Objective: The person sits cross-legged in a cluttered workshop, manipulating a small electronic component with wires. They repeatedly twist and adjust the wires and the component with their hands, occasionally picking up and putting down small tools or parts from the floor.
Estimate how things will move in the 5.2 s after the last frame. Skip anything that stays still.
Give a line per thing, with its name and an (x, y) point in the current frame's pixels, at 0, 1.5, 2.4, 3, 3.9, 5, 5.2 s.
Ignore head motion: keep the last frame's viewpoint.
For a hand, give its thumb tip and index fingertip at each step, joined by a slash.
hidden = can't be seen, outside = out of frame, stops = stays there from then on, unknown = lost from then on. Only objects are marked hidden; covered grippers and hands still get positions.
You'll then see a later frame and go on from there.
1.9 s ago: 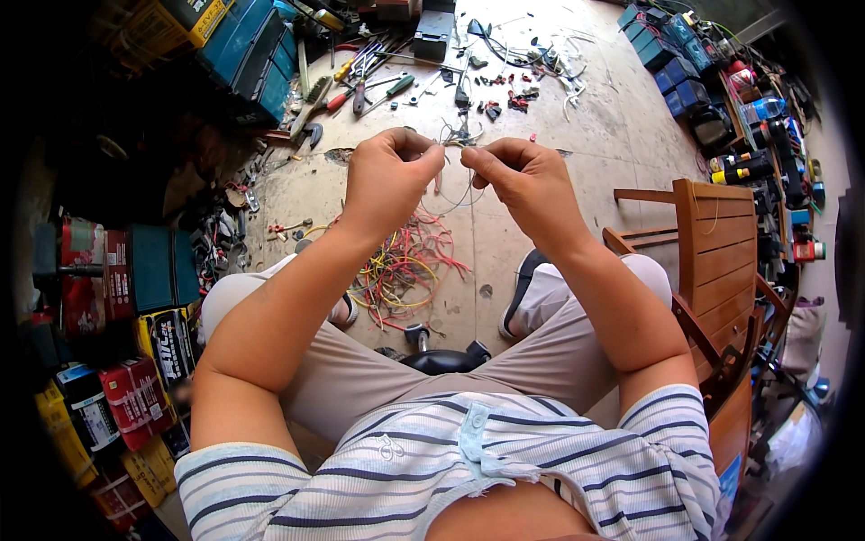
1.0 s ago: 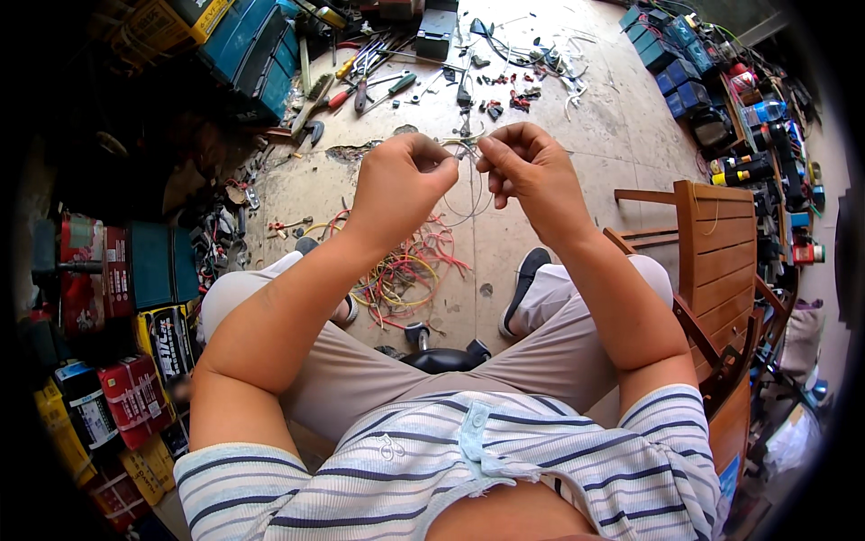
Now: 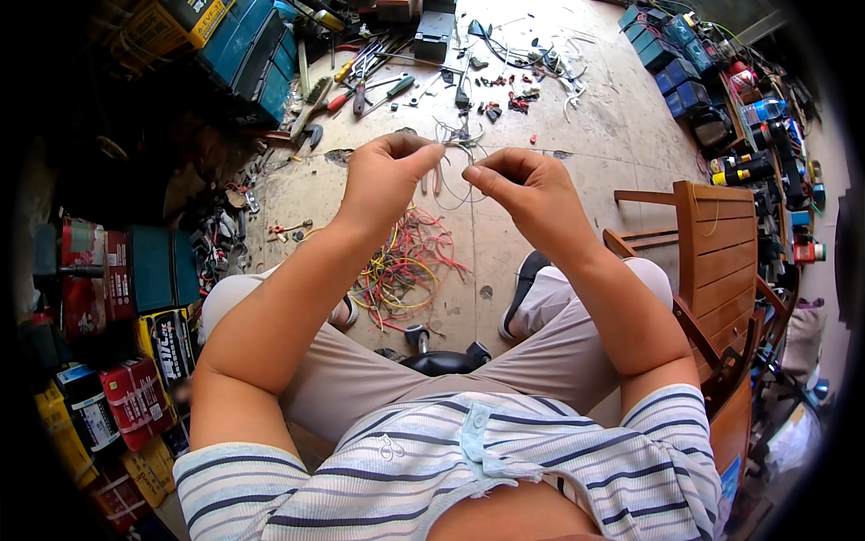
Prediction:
small electronic component with thin blue wires: (453, 150) (486, 227) (450, 166) (453, 159) (470, 185) (486, 230) (489, 238)
left hand: (442, 148)/(436, 151) (474, 232)/(473, 229) (443, 169)/(441, 171) (441, 166)/(438, 169) (454, 193)/(458, 185) (475, 237)/(477, 236) (483, 244)/(483, 244)
right hand: (474, 175)/(475, 181) (553, 100)/(541, 108) (473, 177)/(461, 192) (473, 176)/(468, 195) (479, 164)/(472, 172) (501, 129)/(499, 137) (513, 116)/(509, 124)

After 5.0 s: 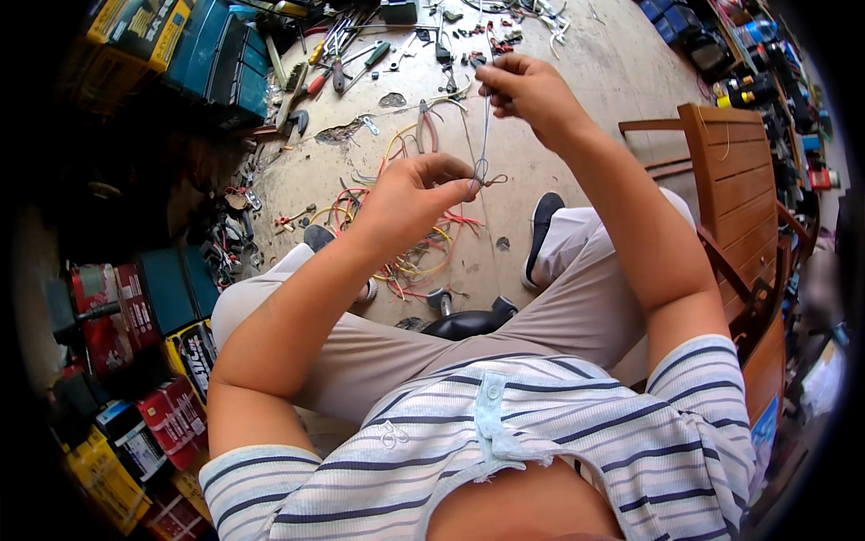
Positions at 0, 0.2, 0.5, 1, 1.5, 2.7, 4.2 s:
small electronic component with thin blue wires: (482, 177) (488, 186) (482, 184) (452, 153) (454, 138) (432, 125) (413, 124)
left hand: (471, 186)/(473, 186) (479, 192)/(481, 192) (470, 188)/(472, 194) (445, 163)/(445, 166) (452, 157)/(440, 166) (416, 122)/(424, 124) (400, 115)/(401, 112)
right hand: (478, 70)/(478, 79) (489, 56)/(488, 65) (489, 51)/(495, 56) (439, 118)/(443, 132) (457, 95)/(455, 100) (470, 74)/(465, 88) (478, 104)/(460, 75)

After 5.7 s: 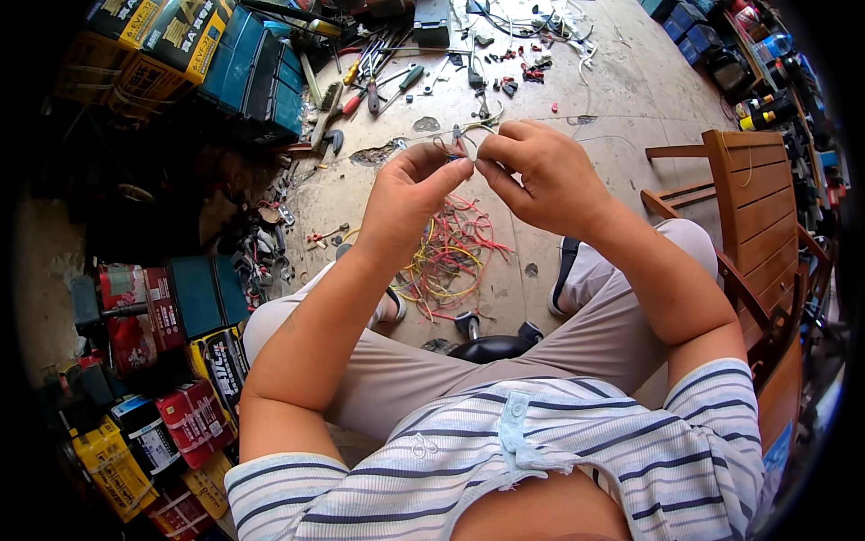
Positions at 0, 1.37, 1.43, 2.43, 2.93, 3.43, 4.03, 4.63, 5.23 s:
small electronic component with thin blue wires: (472, 160) (479, 184) (477, 180) (467, 165) (467, 163) (470, 167) (469, 169) (467, 161) (475, 174)
left hand: (466, 167)/(463, 158) (464, 175)/(472, 175) (464, 176)/(471, 176) (453, 170)/(454, 175) (453, 169)/(451, 181) (459, 171)/(466, 174) (466, 176)/(468, 176) (459, 169)/(461, 166) (468, 182)/(471, 175)
right hand: (489, 167)/(497, 161) (494, 194)/(497, 188) (495, 193)/(502, 190) (500, 163)/(502, 157) (503, 152)/(504, 144) (491, 173)/(489, 160) (489, 173)/(490, 165) (504, 158)/(503, 149) (500, 169)/(513, 160)

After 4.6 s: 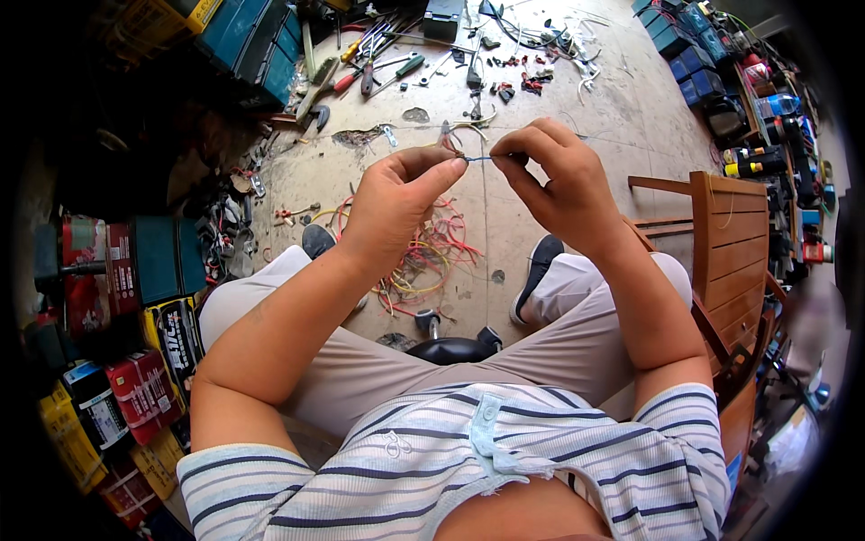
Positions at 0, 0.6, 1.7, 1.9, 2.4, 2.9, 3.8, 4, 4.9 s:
small electronic component with thin blue wires: (468, 160) (474, 174) (474, 174) (476, 177) (472, 171) (477, 170) (474, 185) (465, 170) (463, 173)
left hand: (458, 166)/(458, 163) (464, 180)/(467, 175) (462, 167)/(459, 171) (469, 169)/(461, 172) (461, 177)/(461, 178) (466, 174)/(464, 174) (463, 187)/(443, 198) (449, 172)/(432, 185) (456, 184)/(454, 183)
right hand: (507, 164)/(509, 154) (501, 174)/(516, 167) (506, 178)/(528, 188) (502, 186)/(527, 194) (518, 155)/(530, 157) (502, 178)/(500, 173) (505, 184)/(517, 175) (502, 173)/(518, 171) (502, 169)/(506, 166)

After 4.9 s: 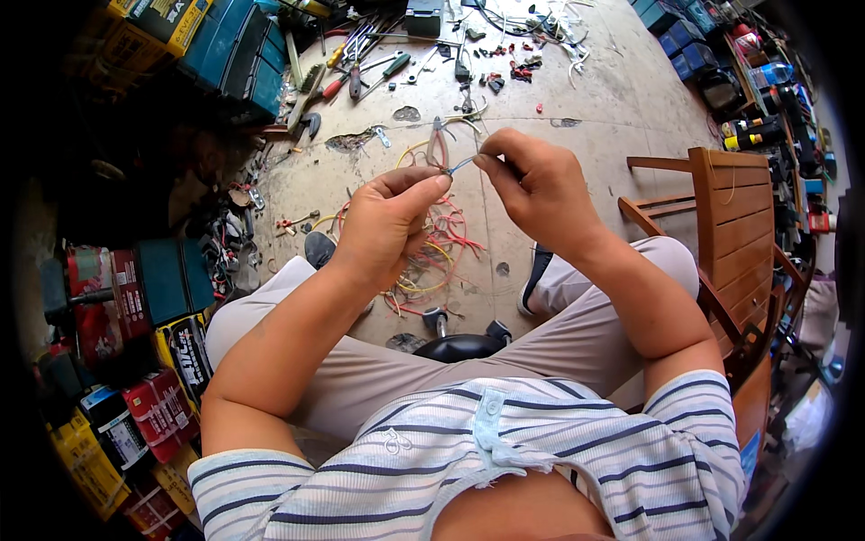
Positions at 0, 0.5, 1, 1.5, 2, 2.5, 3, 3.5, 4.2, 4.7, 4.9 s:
small electronic component with thin blue wires: (450, 172) (450, 182) (461, 187) (474, 176) (473, 173) (471, 159) (473, 161) (468, 163) (475, 189) (473, 193) (477, 198)
left hand: (443, 183)/(442, 182) (442, 185)/(444, 187) (458, 192)/(457, 195) (472, 197)/(464, 193) (467, 176)/(463, 175) (461, 162)/(462, 167) (459, 162)/(458, 166) (451, 160)/(449, 166) (461, 182)/(461, 188) (465, 193)/(459, 194) (469, 200)/(463, 201)
right hand: (488, 165)/(493, 160) (484, 186)/(479, 176) (475, 182)/(473, 174) (478, 153)/(485, 154) (479, 163)/(483, 164) (485, 148)/(487, 149) (485, 153)/(486, 153) (485, 172)/(470, 140) (486, 190)/(476, 177) (475, 194)/(476, 192) (482, 198)/(484, 199)

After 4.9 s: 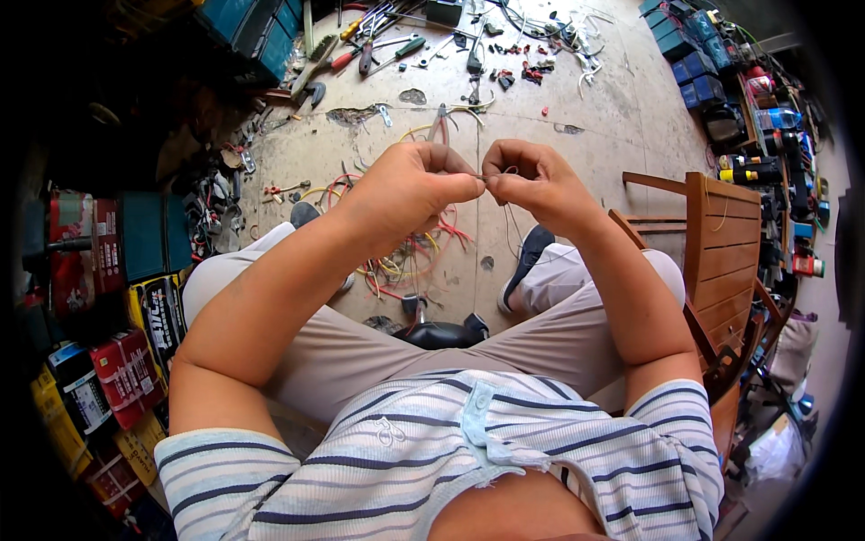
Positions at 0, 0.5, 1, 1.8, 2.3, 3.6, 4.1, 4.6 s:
small electronic component with thin blue wires: (487, 183) (471, 163) (470, 178) (486, 173) (462, 159) (474, 150) (477, 157) (477, 160)
left hand: (479, 183)/(472, 184) (459, 168)/(458, 169) (463, 178)/(460, 177) (472, 182)/(470, 184) (455, 162)/(449, 166) (465, 150)/(459, 156) (470, 159)/(465, 162) (472, 160)/(465, 161)
right hand: (492, 183)/(492, 185) (489, 178)/(476, 147) (484, 187)/(479, 170) (485, 157)/(487, 172) (591, 83)/(572, 70) (485, 151)/(479, 158) (487, 157)/(481, 165) (480, 159)/(475, 164)

